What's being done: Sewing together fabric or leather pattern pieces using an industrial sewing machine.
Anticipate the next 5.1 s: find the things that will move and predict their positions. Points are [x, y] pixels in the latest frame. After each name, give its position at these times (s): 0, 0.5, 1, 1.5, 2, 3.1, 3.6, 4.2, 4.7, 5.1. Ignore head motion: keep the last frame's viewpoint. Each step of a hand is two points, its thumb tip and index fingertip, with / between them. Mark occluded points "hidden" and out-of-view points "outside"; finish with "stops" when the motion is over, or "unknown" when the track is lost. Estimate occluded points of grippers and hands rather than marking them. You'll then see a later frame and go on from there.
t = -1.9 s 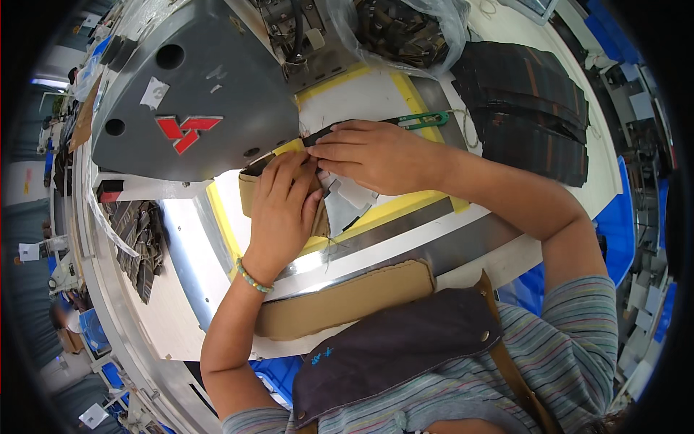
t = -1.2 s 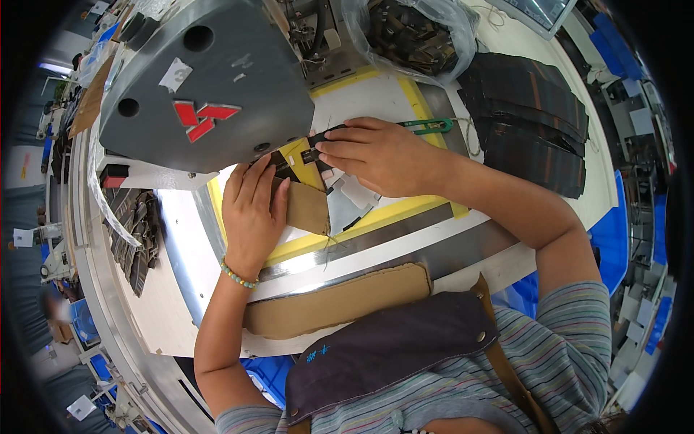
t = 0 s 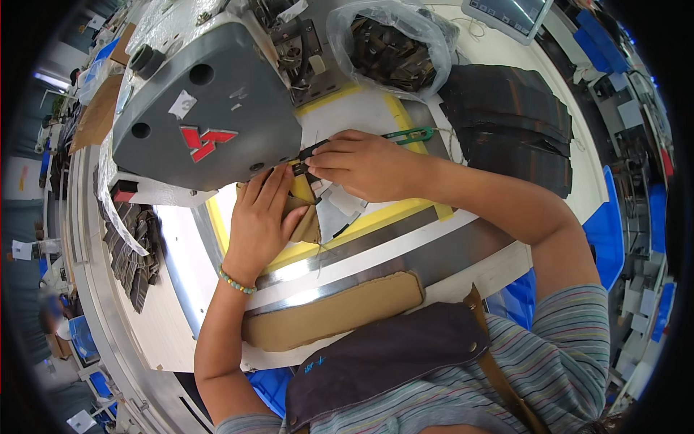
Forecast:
sewn collar assembly of tan, dark plaid and white fabric: [310, 197] [304, 181] [305, 181] [305, 194] stops
left hand: [299, 210]/[288, 168] [287, 186]/[274, 165] [288, 184]/[277, 159] [289, 197]/[283, 163] [289, 199]/[282, 165] [287, 198]/[279, 164] [287, 203]/[281, 167] stops
right hand: [340, 182]/[315, 171] [332, 159]/[316, 150] [327, 167]/[309, 159] [335, 171]/[313, 159] [336, 170]/[315, 158] [339, 169]/[316, 153] stops

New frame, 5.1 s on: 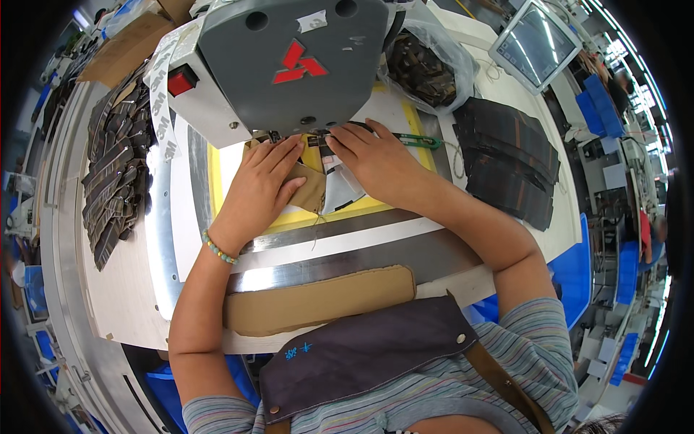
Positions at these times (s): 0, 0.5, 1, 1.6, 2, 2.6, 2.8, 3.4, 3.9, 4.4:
sewn collar assembly of tan, dark plaid and white fabric: [316, 173] [312, 171] [313, 172] [313, 175] [314, 176] [313, 175] [310, 172] [323, 228] [318, 242] [309, 235]
green thread snips: [415, 140] [415, 140] [415, 140] [415, 140] [415, 140] [415, 140] [415, 140] [415, 140] [382, 144] [349, 164]
left hand: [296, 181]/[299, 144] [288, 167]/[279, 138] [287, 169]/[277, 139] [287, 167]/[278, 145] [286, 166]/[278, 145] [286, 166]/[277, 144] [282, 161]/[269, 139] [287, 199]/[284, 196] [293, 235]/[286, 235] [282, 223]/[276, 221]
right hand: [351, 163]/[335, 139] [352, 159]/[336, 137] [351, 161]/[335, 139] [351, 167]/[334, 141] [351, 167]/[334, 142] [352, 165]/[334, 140] [351, 164]/[334, 139] [351, 193]/[344, 189] [394, 155]/[381, 140] [336, 184]/[327, 170]

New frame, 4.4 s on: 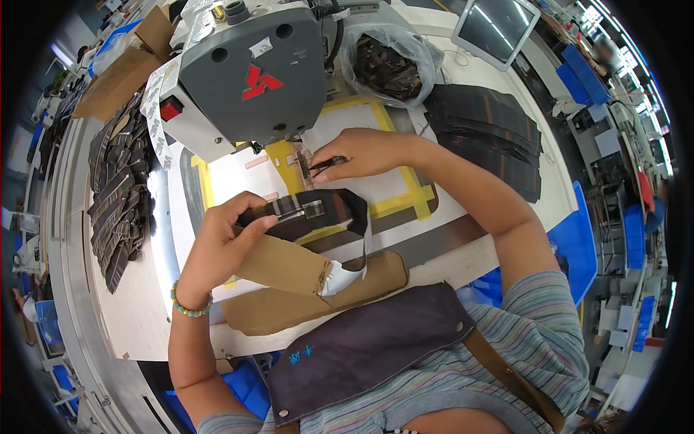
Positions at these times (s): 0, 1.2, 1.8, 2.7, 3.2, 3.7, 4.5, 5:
sewn collar assembly of tan, dark plaid and white fabric: [298, 230] [591, 215] hidden hidden hidden hidden hidden hidden
green thread snips: [330, 163] [384, 161] stops
stack of tan fabric pieces: [309, 304] [309, 304] [327, 282] [302, 244] [308, 241] [302, 241] stops
tan fabric strip: hidden hidden hidden hidden hidden [316, 235] [315, 230] [142, 243]
left hand: [273, 222]/[267, 221] [353, 297]/[359, 246] [324, 305]/[311, 248] [248, 253]/[239, 217] [309, 245]/[299, 220] [305, 242]/[307, 230] [306, 239]/[309, 221] [116, 235]/[118, 225]
right hand: [319, 182]/[311, 171] [611, 178]/[617, 159] [352, 291]/[344, 253] [333, 232]/[324, 209] [331, 236]/[326, 221] [335, 233]/[338, 225] [333, 233]/[337, 224] [370, 192]/[362, 153]

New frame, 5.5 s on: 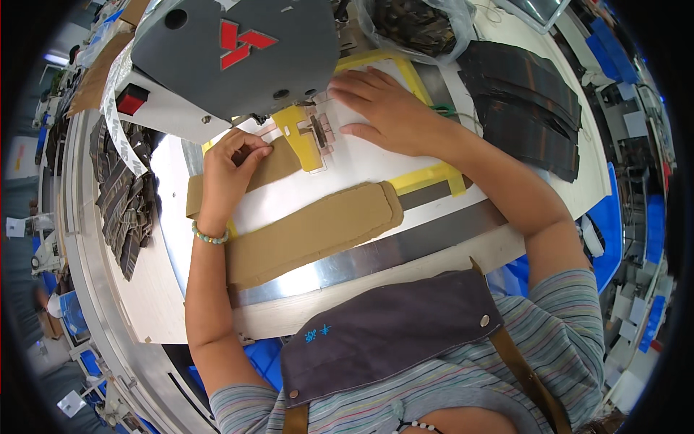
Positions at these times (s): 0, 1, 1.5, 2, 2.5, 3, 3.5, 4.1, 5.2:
tan fabric strip: [244, 174] [193, 319] [303, 231] [311, 233] hidden hidden hidden hidden hidden
tan fabric strip: hidden hidden hidden hidden [311, 247] [239, 180] [259, 163] [259, 164] [246, 162]
left hand: [266, 149]/[262, 151] [177, 276]/[170, 281] [297, 213]/[293, 212] [300, 219]/[295, 223] [296, 242]/[291, 238] [225, 165]/[225, 163] [269, 137]/[267, 139] [272, 140]/[273, 133] [224, 165]/[218, 144]
right hand: [344, 134]/[335, 94] [349, 128]/[333, 106] [351, 123]/[341, 107] [347, 221]/[326, 197] [337, 244]/[335, 234] [345, 141]/[327, 113] [351, 119]/[340, 99] [347, 127]/[339, 124] [343, 166]/[322, 147]

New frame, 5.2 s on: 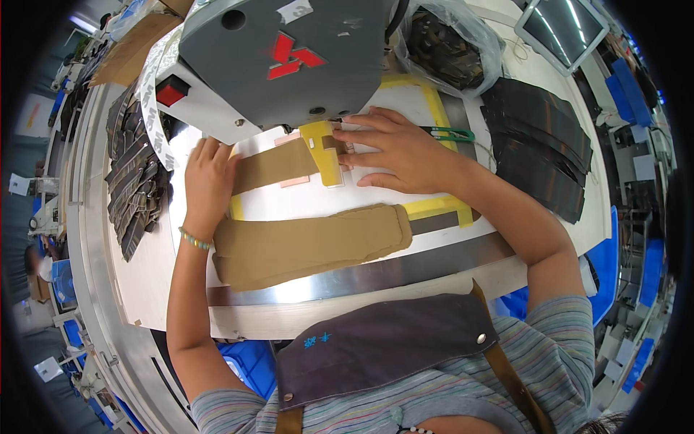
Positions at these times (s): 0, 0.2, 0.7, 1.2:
left hand: [242, 165]/[239, 143] [260, 204]/[256, 164] [267, 211]/[257, 167] [297, 214]/[288, 165]

